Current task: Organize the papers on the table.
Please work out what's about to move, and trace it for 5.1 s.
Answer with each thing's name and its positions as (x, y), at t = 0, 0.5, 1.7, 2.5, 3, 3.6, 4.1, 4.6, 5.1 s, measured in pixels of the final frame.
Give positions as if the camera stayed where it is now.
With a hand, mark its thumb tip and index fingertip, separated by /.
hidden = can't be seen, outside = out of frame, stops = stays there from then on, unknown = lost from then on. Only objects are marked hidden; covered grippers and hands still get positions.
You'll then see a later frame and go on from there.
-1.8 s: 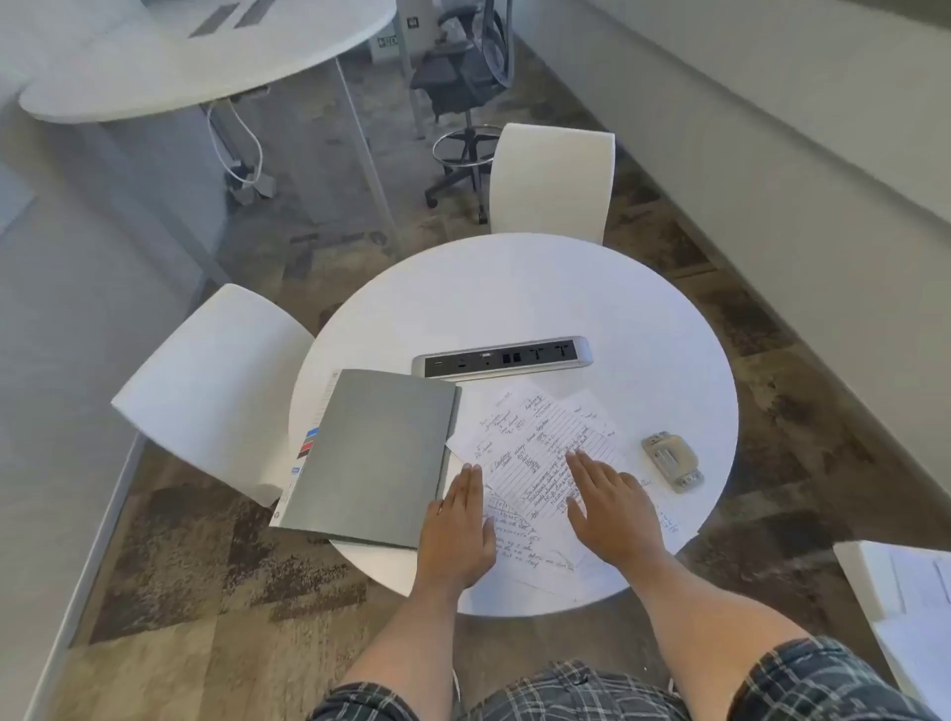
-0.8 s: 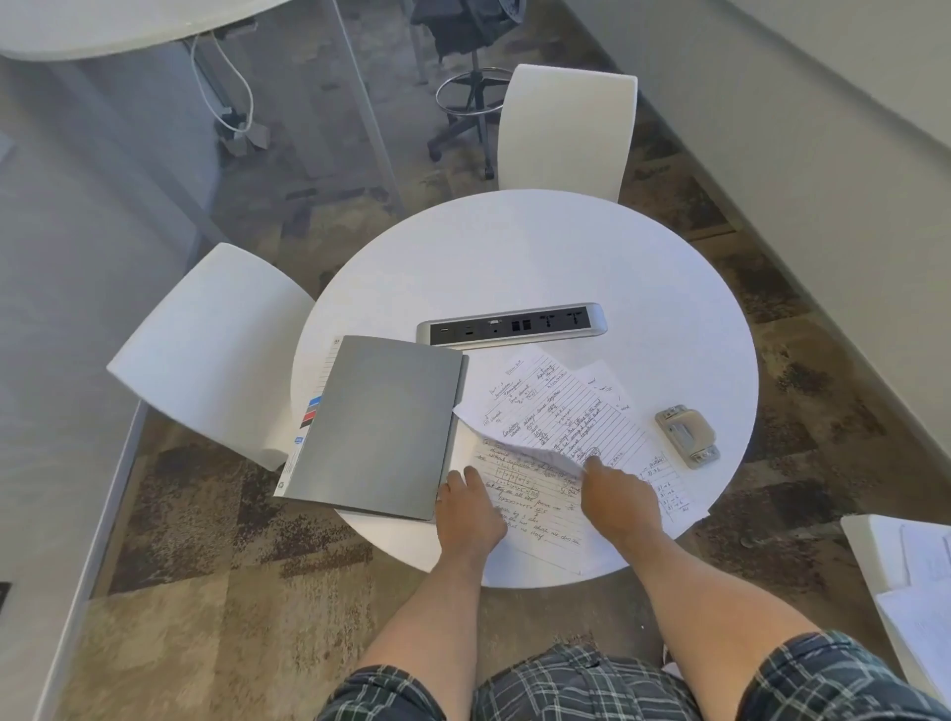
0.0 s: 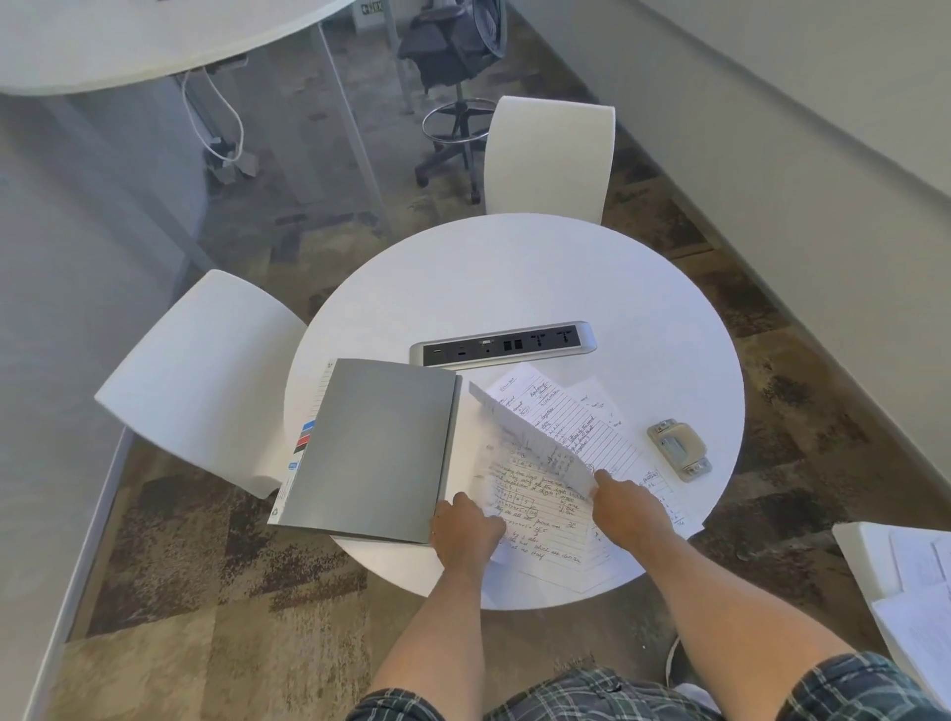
stack of handwritten papers: (538, 476) (541, 477) (525, 460) (531, 476) (516, 477) (495, 469) (510, 462) (502, 511) (468, 527)
handwritten sheet of paper: (629, 462) (629, 462) (629, 462) (629, 462) (629, 462) (629, 462) (629, 462) (629, 462) (604, 478)
left hand: (491, 526)/(477, 518) (513, 542)/(466, 504) (501, 464)/(503, 475) (499, 495)/(494, 469) (489, 490)/(488, 465) (475, 488)/(479, 459) (481, 492)/(490, 463) (479, 504)/(467, 487) (432, 518)/(431, 504)
right hand: (604, 498)/(599, 486) (599, 505)/(596, 500) (508, 507)/(518, 505) (577, 463)/(580, 448) (557, 477)/(553, 481) (548, 461)/(538, 470) (551, 449)/(539, 445) (562, 474)/(561, 472) (566, 556)/(583, 502)

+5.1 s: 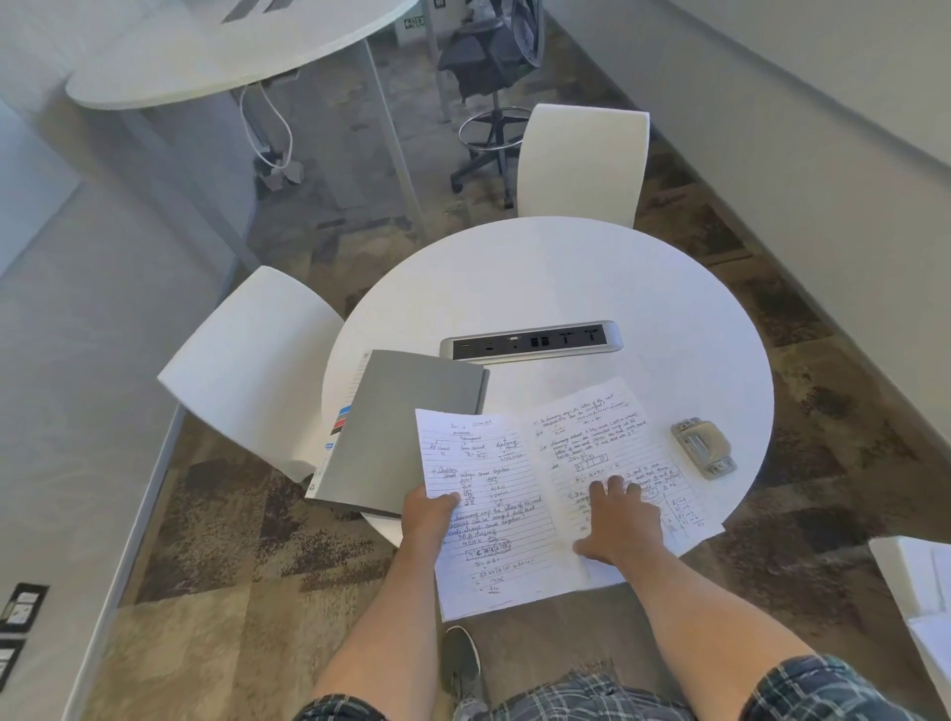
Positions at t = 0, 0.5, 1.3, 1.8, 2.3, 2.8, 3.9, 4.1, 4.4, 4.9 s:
stack of handwritten papers: (490, 511) (480, 511) (518, 500) (531, 435) (533, 413) (549, 439) (554, 478) (556, 479) (562, 481) (561, 446)
handwritten sheet of paper: (624, 468) (620, 470) (527, 485) hidden hidden hidden hidden hidden hidden hidden
left hand: (456, 500)/(456, 487) (445, 497)/(443, 479) (494, 459)/(495, 473) (491, 441)/(472, 410) (518, 435)/(508, 403) (516, 473)/(515, 449) (493, 485)/(502, 484) (494, 491)/(503, 488) (494, 494)/(503, 494) (546, 434)/(555, 428)
right hand: (585, 545)/(603, 494) (601, 524)/(602, 479) (501, 510)/(498, 491) (577, 428)/(586, 422) (564, 411)/(564, 392) (582, 464)/(580, 442) (621, 480)/(618, 464) (623, 483)/(616, 469) (618, 486)/(619, 455) (567, 432)/(557, 429)

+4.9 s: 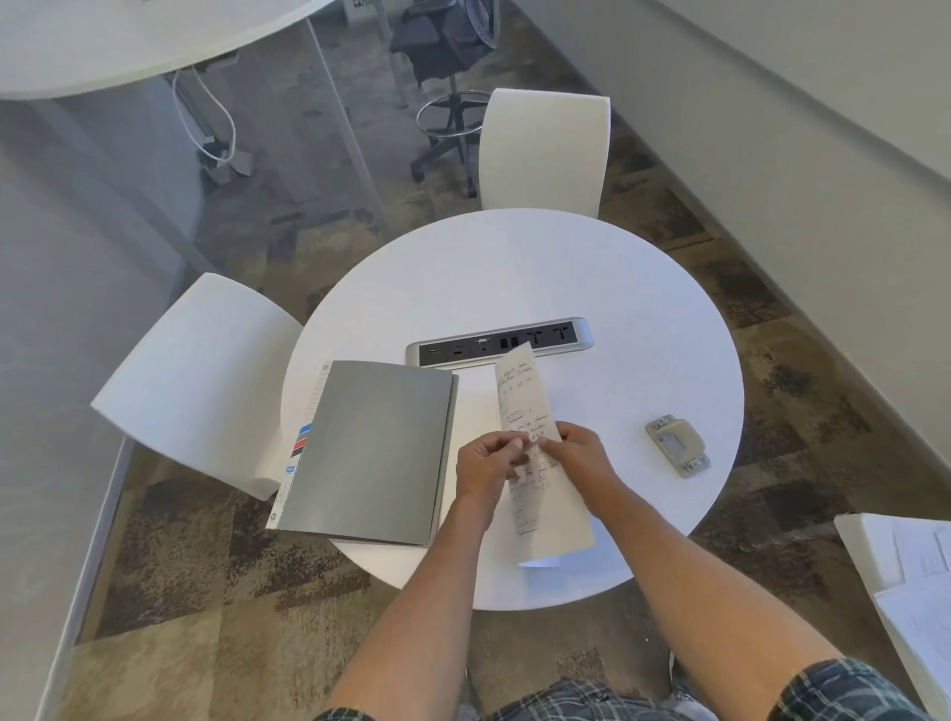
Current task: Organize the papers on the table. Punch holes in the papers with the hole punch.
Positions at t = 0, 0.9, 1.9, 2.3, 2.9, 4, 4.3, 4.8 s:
stack of handwritten papers: (535, 458) (527, 489) (538, 485) (541, 468) (556, 463) (538, 483) (539, 479) (534, 488)
beige metal hole punch: (678, 444) (676, 440) (666, 445) (672, 448) (672, 448) (665, 447) (635, 458) (605, 470)
left hand: (520, 447)/(528, 440) (480, 492)/(483, 495) (471, 499)/(484, 492) (539, 456)/(543, 446) (514, 480)/(507, 498) (489, 483)/(492, 480) (491, 482)/(494, 479) (488, 491)/(491, 490)
right hand: (541, 443)/(531, 440) (670, 442)/(672, 422) (645, 450)/(665, 418) (531, 448)/(524, 449) (588, 456)/(578, 443) (679, 446)/(678, 425) (650, 450)/(649, 437) (611, 456)/(601, 448)

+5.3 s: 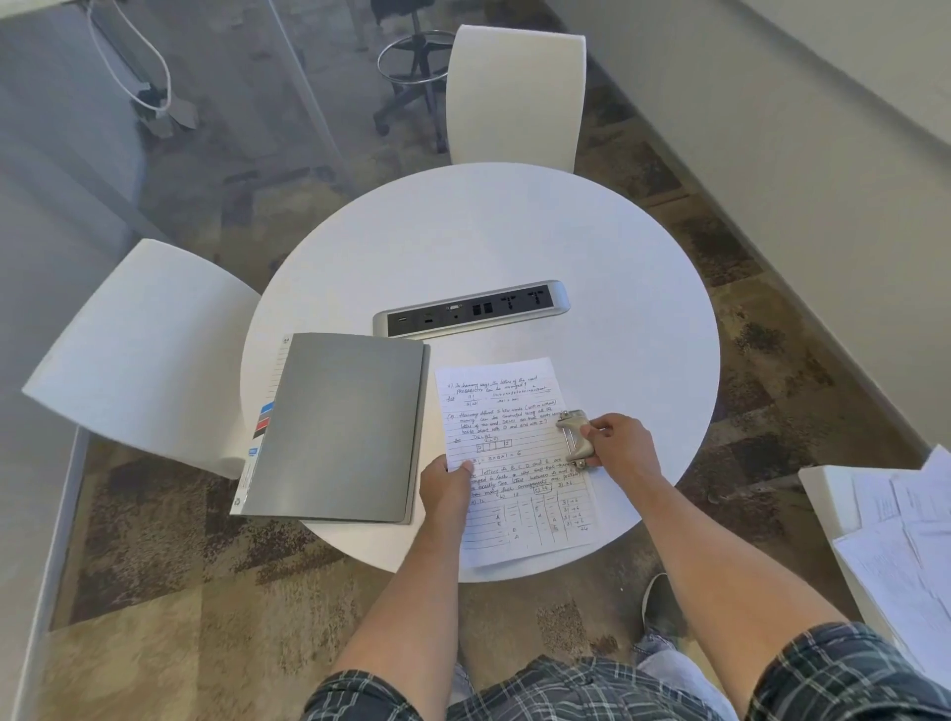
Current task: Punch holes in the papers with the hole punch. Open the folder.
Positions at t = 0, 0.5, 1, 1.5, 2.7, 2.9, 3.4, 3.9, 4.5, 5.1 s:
stack of handwritten papers: (514, 459) (516, 458) (516, 455) (517, 455) (532, 452) (548, 441) stops
beige metal hole punch: (578, 440) (578, 442) (579, 441) (579, 442) (645, 418) stops
left hand: (466, 466)/(471, 465) (466, 465)/(468, 471) (466, 464)/(467, 469) (467, 462)/(466, 468) (479, 470)/(479, 463) (489, 454)/(488, 448) (407, 437)/(407, 431) (313, 423)/(244, 439) (290, 418)/(248, 453) (334, 506)/(284, 456)
right hand: (589, 429)/(591, 432) (585, 436)/(600, 450) (581, 436)/(616, 453) (581, 437)/(618, 453) (661, 410)/(679, 408) (602, 438)/(593, 409) (514, 463)/(487, 434) (417, 481)/(410, 450) (409, 446)/(423, 445) (330, 406)/(349, 423)

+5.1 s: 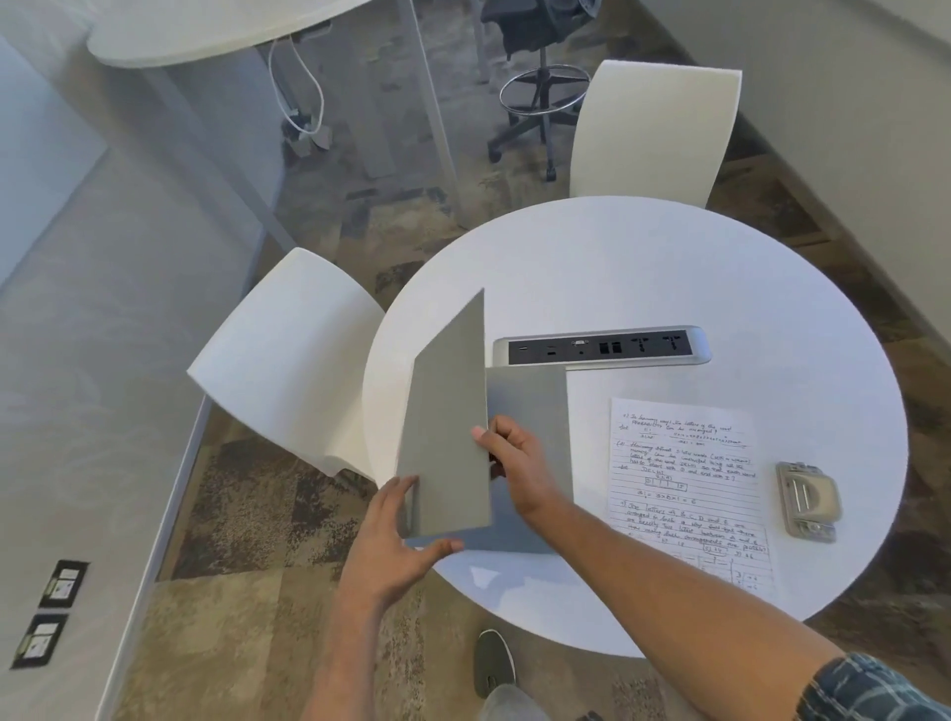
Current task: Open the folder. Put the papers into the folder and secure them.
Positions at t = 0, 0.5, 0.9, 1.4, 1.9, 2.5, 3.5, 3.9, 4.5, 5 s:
stack of handwritten papers: (689, 497) (689, 497) (689, 497) (689, 497) (686, 504) (679, 526) (637, 483) (590, 525) (595, 516) (601, 511)
gray ring binder folder: (475, 446) (441, 471) (430, 478) (434, 478) (434, 476) (434, 474) (435, 478) (470, 493) (492, 494) (500, 498)
left hand: (465, 539)/(413, 475) (353, 510)/(354, 508) (313, 534)/(244, 571) (403, 516)/(378, 476) (477, 539)/(421, 472) (475, 539)/(421, 470) (460, 517)/(429, 482) (473, 526)/(472, 493) (503, 542)/(498, 495) (503, 525)/(512, 516)
right hand: (475, 435)/(490, 456) (512, 556)/(495, 487) (523, 564)/(497, 492) (525, 562)/(498, 493) (638, 443)/(627, 397) (626, 453)/(644, 414) (560, 422)/(552, 406) (548, 434)/(543, 413) (516, 460)/(525, 430) (526, 543)/(519, 526)

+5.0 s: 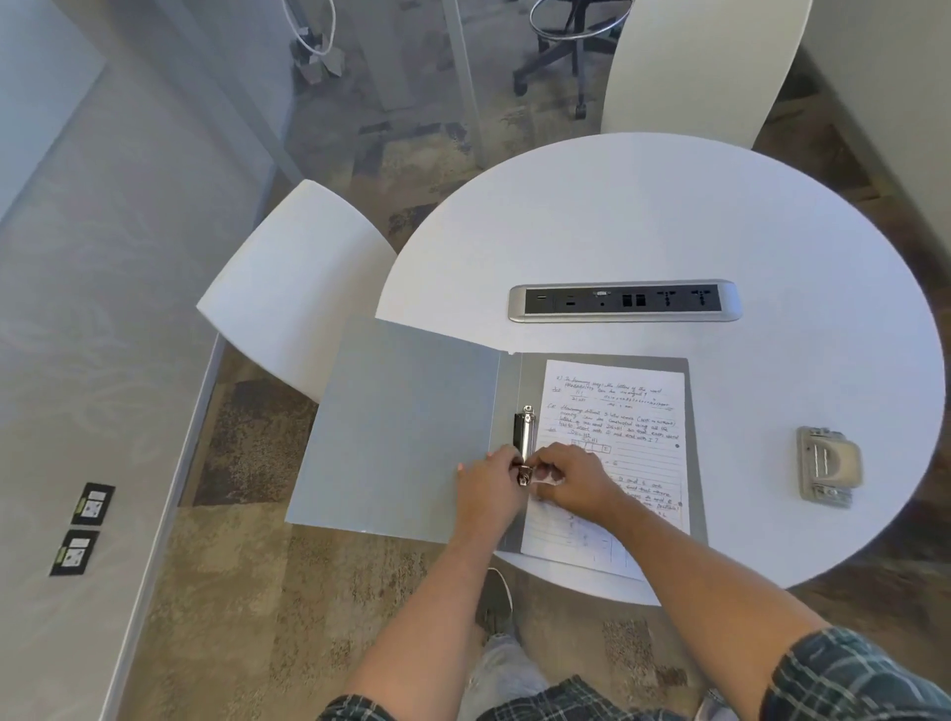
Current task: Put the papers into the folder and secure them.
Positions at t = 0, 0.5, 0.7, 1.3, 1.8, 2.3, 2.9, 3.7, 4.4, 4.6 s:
stack of handwritten papers: (611, 464) (611, 464) (611, 464) (611, 464) (608, 467) (611, 469) (611, 470) (631, 448) (516, 432) (473, 432)
left hand: (511, 474)/(521, 465) (508, 489)/(522, 479) (506, 491)/(521, 481) (539, 508)/(526, 456) (537, 510)/(530, 459) (535, 507)/(531, 450) (534, 508)/(529, 444) (565, 431)/(527, 413) (484, 425)/(476, 398) (463, 405)/(463, 380)
right hand: (534, 491)/(527, 475) (538, 487)/(533, 478) (542, 492)/(535, 481) (606, 453)/(627, 427) (638, 469)/(688, 462) (668, 458)/(692, 463) (678, 469)/(695, 467) (658, 431)/(650, 412) (554, 421)/(554, 412) (528, 436)/(562, 399)

